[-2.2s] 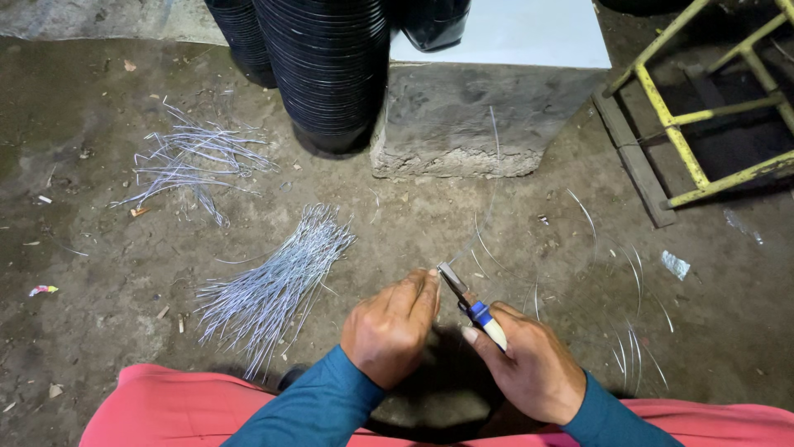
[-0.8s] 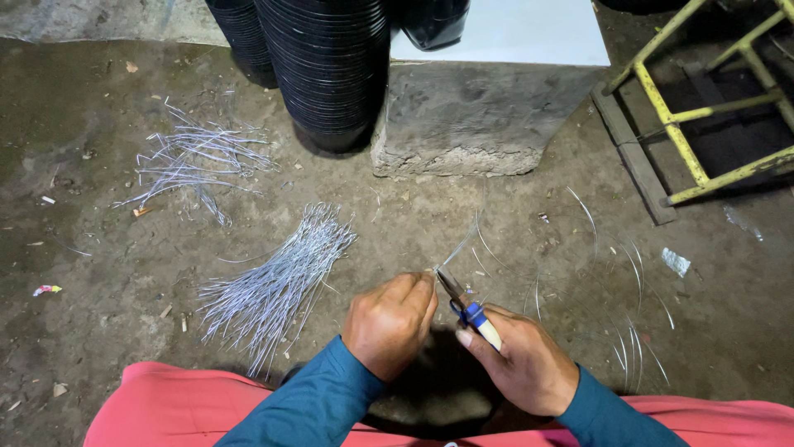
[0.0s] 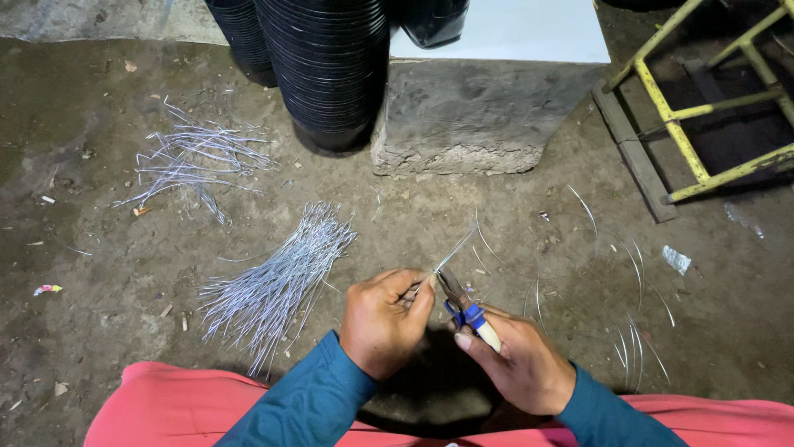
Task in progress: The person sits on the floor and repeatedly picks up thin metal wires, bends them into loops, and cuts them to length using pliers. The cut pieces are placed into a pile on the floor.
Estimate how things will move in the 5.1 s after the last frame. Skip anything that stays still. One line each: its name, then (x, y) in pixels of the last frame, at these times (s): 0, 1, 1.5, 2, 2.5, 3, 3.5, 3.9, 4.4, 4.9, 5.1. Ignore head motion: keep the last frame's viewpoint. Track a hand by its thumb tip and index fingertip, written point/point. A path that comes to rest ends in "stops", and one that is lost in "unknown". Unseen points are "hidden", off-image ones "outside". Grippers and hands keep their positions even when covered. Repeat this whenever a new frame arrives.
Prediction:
blue and cream handled pliers: (473, 317) (472, 317) (474, 317) (479, 311) (478, 311) (478, 313) (477, 315) (501, 309) (475, 314) stops
bunch of thin wires with a hooked end: (474, 231) (488, 234) (505, 229) (508, 225) (502, 224) (511, 213) (522, 218) (516, 210) (521, 207) (525, 217) (524, 216)
left hand: (431, 284)/(428, 278) (426, 278)/(434, 284) (425, 279)/(433, 284) (427, 285)/(419, 268) (420, 296)/(427, 263) (429, 292)/(430, 268) (429, 289)/(431, 268) (427, 285)/(429, 270) (426, 289)/(428, 269) (425, 294)/(428, 269) (420, 298)/(429, 266)
right hand: (461, 339)/(463, 329) (457, 339)/(459, 325) (459, 335)/(457, 306) (468, 327)/(468, 305) (467, 332)/(470, 318) (465, 335)/(465, 310) (467, 339)/(469, 335) (486, 315)/(490, 308) (468, 323)/(474, 311) (465, 339)/(466, 324) (462, 339)/(463, 318)

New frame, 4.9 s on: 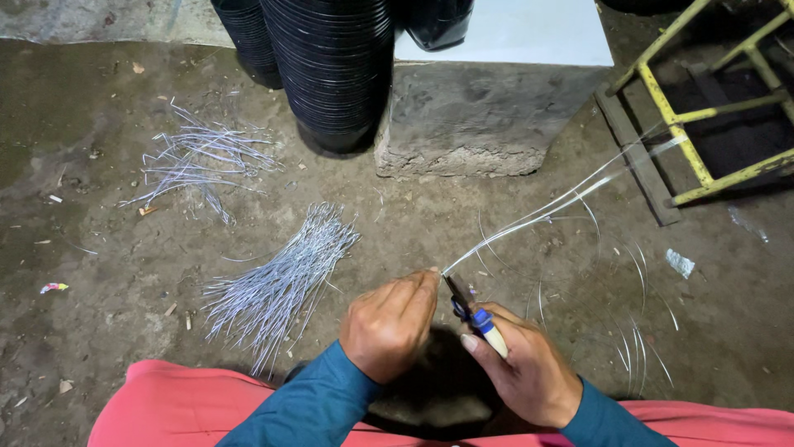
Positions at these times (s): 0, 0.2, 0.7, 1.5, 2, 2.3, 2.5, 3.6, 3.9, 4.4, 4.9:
blue and cream handled pliers: (479, 319) (478, 321) (480, 321) (478, 320) (474, 320) (474, 320) (475, 320) (471, 321) (472, 321) (496, 288) (481, 294)
bunch of thin wires with a hooked end: (528, 220) (528, 218) (527, 214) (521, 209) (517, 208) (517, 214) (517, 210) (499, 206) (499, 200) (456, 206) (426, 207)
left hand: (428, 296)/(432, 271) (424, 299)/(433, 267) (433, 290)/(435, 275) (432, 289)/(432, 284) (432, 287)/(431, 280) (433, 288)/(435, 285) (435, 288)/(441, 287) (427, 281)/(440, 289) (426, 282)/(440, 288) (442, 289)/(458, 283) (445, 292)/(458, 291)
right hand: (468, 340)/(469, 325) (465, 341)/(466, 320) (469, 338)/(471, 315) (468, 339)/(467, 311) (463, 341)/(464, 314) (461, 342)/(461, 316) (462, 341)/(461, 314) (459, 338)/(463, 322) (462, 334)/(464, 318) (471, 318)/(466, 310) (465, 324)/(463, 325)

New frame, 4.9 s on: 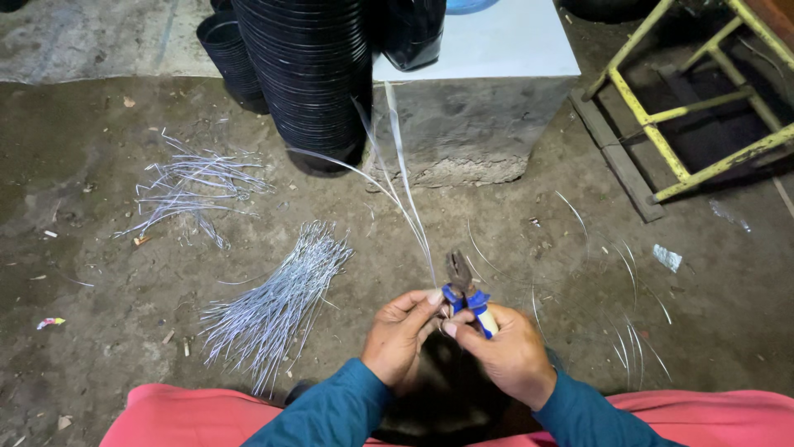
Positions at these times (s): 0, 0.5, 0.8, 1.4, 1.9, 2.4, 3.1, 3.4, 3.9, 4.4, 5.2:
blue and cream handled pliers: (469, 298) (463, 312) (460, 339) (449, 372) (445, 349) (471, 303) (471, 307) (486, 330) (486, 324) (478, 341) (458, 367)
bunch of thin wires with a hooked end: (409, 217) (416, 266) (369, 242) (353, 280) (359, 271) (409, 287) (409, 292) (408, 304) (376, 274) (243, 245) hidden
left hand: (434, 299)/(446, 296) (426, 293)/(431, 293) (370, 247)/(378, 243) (315, 220)/(324, 218) (351, 231)/(360, 228) (422, 280)/(425, 279) (423, 286)/(427, 284) (432, 306)/(429, 314) (396, 272)/(398, 265) (224, 182)/(231, 182) (285, 264)/(272, 253)
right hand: (455, 329)/(454, 329) (454, 342)/(456, 346) (450, 357)/(457, 344) (441, 382)/(435, 366) (443, 362)/(446, 344) (465, 318)/(466, 299) (466, 323)/(475, 319) (480, 348)/(489, 366) (491, 336)/(499, 332) (485, 355)/(492, 347) (471, 383)/(477, 377)

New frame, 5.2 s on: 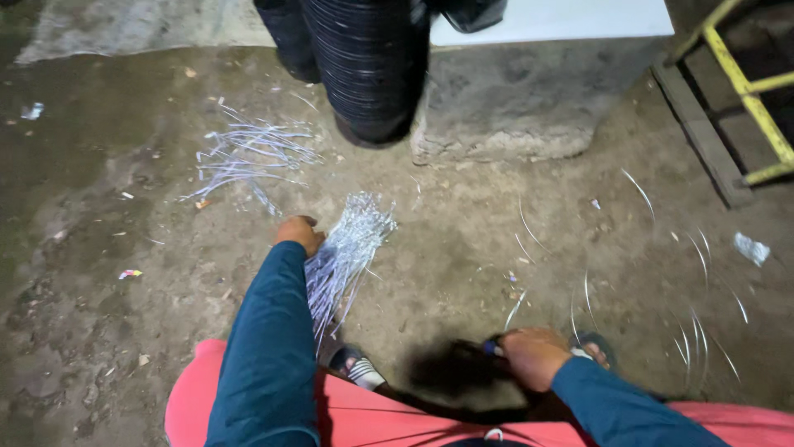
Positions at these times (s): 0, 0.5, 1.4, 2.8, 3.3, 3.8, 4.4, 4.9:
blue and cream handled pliers: (494, 349) (476, 360) (509, 271) (480, 367) stops
bunch of thin silver wires: hidden hidden hidden (497, 181) (507, 206) (443, 195) (384, 198) (397, 239)
left hand: (322, 235)/(310, 223) (354, 256)/(337, 230) (365, 231)/(358, 209) (489, 187)/(482, 145) (504, 219)/(500, 201) (445, 210)/(457, 199) (367, 184)/(379, 170) (309, 172)/(322, 151)
right hand: (506, 366)/(513, 361) (475, 371)/(480, 364) (516, 259)/(514, 250) (507, 201)/(510, 185) (526, 220)/(524, 209) (492, 268)/(488, 252) (465, 293)/(463, 291) (487, 306)/(487, 305)

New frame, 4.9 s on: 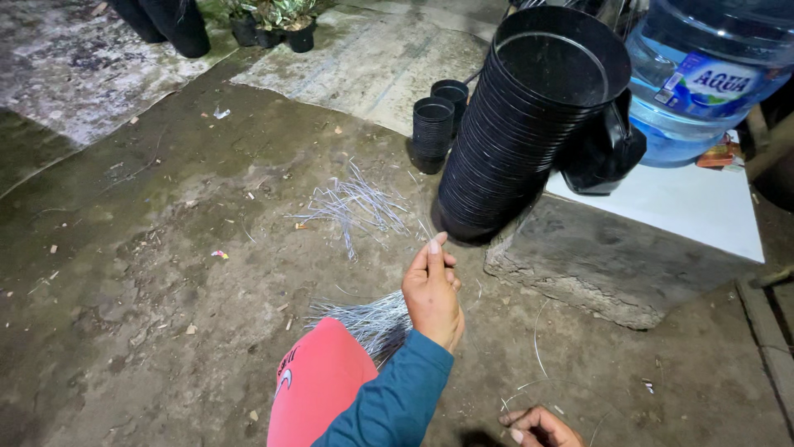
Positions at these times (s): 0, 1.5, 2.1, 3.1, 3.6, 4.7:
bunch of thin silver wires: (464, 325) (461, 330) (517, 327) (558, 410) (563, 411) (561, 403)
left hand: (433, 246)/(445, 235) (411, 242)/(421, 233) (449, 277)/(460, 284) (570, 422)/(581, 418) (572, 423)/(583, 415) (577, 414)/(583, 409)
right hand: (515, 430)/(516, 429) (523, 410)/(514, 405) (580, 395)/(575, 397) (593, 426)/(595, 428) (596, 428)/(597, 431) (644, 433)/(605, 414)

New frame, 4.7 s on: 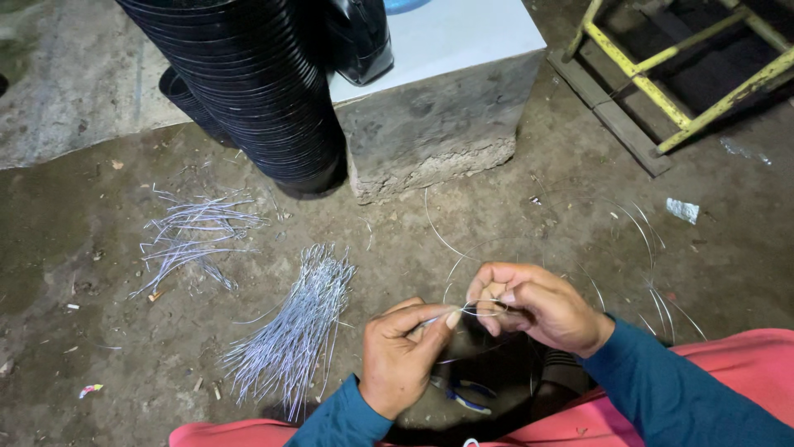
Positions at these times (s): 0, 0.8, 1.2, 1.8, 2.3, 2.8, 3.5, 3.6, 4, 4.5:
bunch of thin silver wires: (437, 319) (431, 316) (430, 317) (426, 312) (429, 314) (426, 316) (434, 327) (433, 324) (416, 307) (424, 317)
left hand: (453, 320)/(455, 311) (450, 312)/(452, 305) (448, 313)/(452, 304) (444, 310)/(448, 303) (434, 309)/(435, 296) (436, 322)/(441, 310) (443, 328)/(449, 319) (445, 330)/(451, 322) (425, 309)/(425, 302) (432, 319)/(438, 311)
right hand: (511, 294)/(477, 299) (467, 304)/(466, 294) (469, 302)/(465, 294) (470, 298)/(467, 285) (451, 322)/(451, 314) (458, 296)/(448, 294) (466, 297)/(462, 289) (463, 293)/(456, 289) (454, 334)/(449, 325) (451, 330)/(441, 327)

